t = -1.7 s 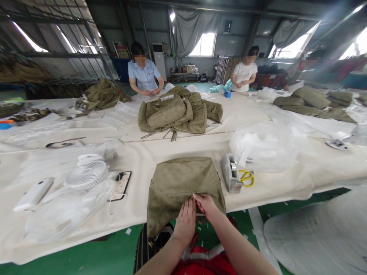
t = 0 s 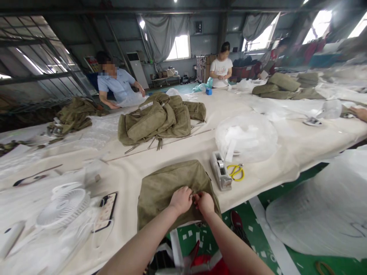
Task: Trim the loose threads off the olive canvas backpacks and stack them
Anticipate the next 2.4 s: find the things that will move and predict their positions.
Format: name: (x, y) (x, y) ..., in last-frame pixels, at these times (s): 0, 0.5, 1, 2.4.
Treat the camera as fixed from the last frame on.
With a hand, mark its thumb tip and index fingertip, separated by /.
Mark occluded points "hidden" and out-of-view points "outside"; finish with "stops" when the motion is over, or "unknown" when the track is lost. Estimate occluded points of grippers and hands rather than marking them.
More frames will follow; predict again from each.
olive canvas backpack: (175, 195) (174, 195) (176, 193) (171, 204)
left hand: (190, 197)/(190, 196) (190, 194)/(190, 190) (171, 210)/(162, 195) (132, 218)/(127, 210)
right hand: (195, 194)/(195, 200) (197, 196)/(197, 199) (189, 198)/(192, 192) (197, 202)/(199, 201)

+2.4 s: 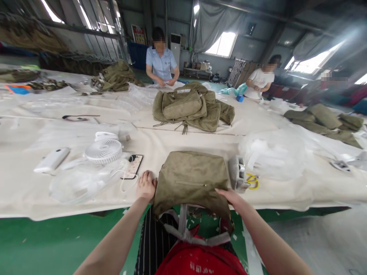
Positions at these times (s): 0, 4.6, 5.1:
olive canvas backpack: (192, 182) (199, 114) (199, 114)
olive canvas backpack: hidden (189, 184) (190, 200)
left hand: (155, 180)/(151, 172) (166, 179)/(158, 177) (159, 196)/(164, 194)
right hand: (217, 189)/(216, 189) (197, 208)/(193, 203) (220, 189)/(220, 180)

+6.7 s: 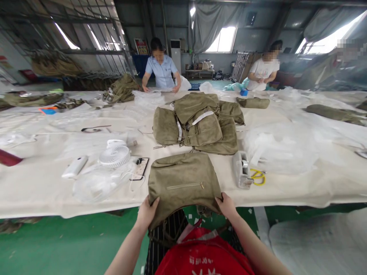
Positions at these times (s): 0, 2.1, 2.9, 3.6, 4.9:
olive canvas backpack: (183, 186) (194, 182) (190, 185) stops
small white wrapping piece: hidden (100, 184) (193, 204) (193, 196) (199, 194)
left hand: (158, 197)/(156, 195) (107, 182)/(107, 183) (193, 204)/(199, 208) (193, 199)/(194, 202) (197, 191)/(200, 196)
right hand: (217, 198)/(218, 198) (198, 194)/(199, 198) (196, 202)/(195, 205) (198, 191)/(200, 196) (204, 193)/(201, 194)

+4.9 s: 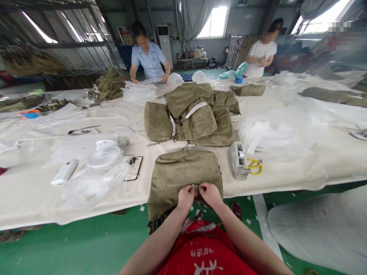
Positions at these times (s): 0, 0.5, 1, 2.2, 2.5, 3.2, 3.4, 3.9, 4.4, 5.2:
piece of clear tape: hidden hidden hidden hidden hidden (246, 172) (247, 177) (212, 186) (194, 189) (192, 190)
left hand: (194, 187)/(197, 191) (193, 187)/(196, 192) (192, 187)/(194, 189) (193, 187)/(194, 187) (195, 185)/(194, 187) (195, 186)/(193, 187) (194, 185)/(193, 187) (194, 187)/(194, 187) (191, 190)/(193, 185) (189, 191)/(192, 190)
right hand: (200, 188)/(198, 190) (196, 183)/(196, 190) (194, 186)/(195, 193) (194, 185)/(195, 192) (214, 174)/(212, 177) (247, 174)/(247, 176) (246, 175)/(245, 178) (214, 184)/(213, 187) (193, 188)/(196, 193) (191, 190)/(192, 194)

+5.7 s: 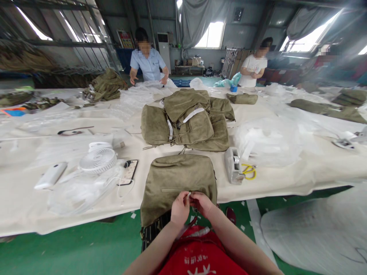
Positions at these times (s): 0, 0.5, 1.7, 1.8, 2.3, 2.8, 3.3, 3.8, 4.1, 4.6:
small white wrapping piece: (189, 196) (187, 196) (189, 199) (189, 194) (190, 195) (190, 196) (191, 194) (197, 191) (195, 193) (199, 190)
left hand: (187, 198)/(189, 195) (187, 198)/(184, 193) (187, 191)/(187, 196) (187, 192)/(188, 197) (187, 204)/(190, 193) (187, 201)/(191, 194) (190, 191)/(192, 190) (197, 186)/(196, 186) stops
right hand: (191, 197)/(190, 197) (190, 194)/(187, 197) (189, 195)/(191, 203) (189, 195)/(191, 202) (190, 200)/(185, 198) (191, 195)/(189, 201) (191, 195)/(192, 199) (196, 192)/(197, 196) (192, 192)/(194, 197) (196, 189)/(197, 194)

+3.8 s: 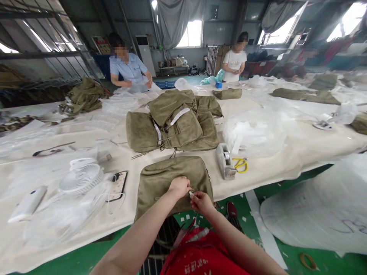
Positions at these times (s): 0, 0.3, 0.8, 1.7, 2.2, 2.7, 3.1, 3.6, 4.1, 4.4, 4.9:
small white wrapping piece: (191, 194) (189, 196) (193, 193) (191, 188) (190, 187) (186, 192) (186, 191) (192, 191) (193, 189) stops
left hand: (191, 189)/(189, 189) (191, 190)/(190, 190) (188, 190)/(189, 190) (191, 190)/(189, 188) (187, 189)/(190, 185) (179, 190)/(187, 185) (186, 187)/(187, 187) (189, 189)/(188, 187) stops
right hand: (190, 195)/(192, 199) (186, 196)/(189, 201) (190, 192)/(191, 197) (194, 185)/(194, 191) (190, 185)/(191, 192) (183, 194)/(184, 197) (185, 194)/(186, 197) (190, 189)/(191, 195) (194, 188)/(193, 191) (196, 187)/(195, 192) (196, 187)/(196, 193)

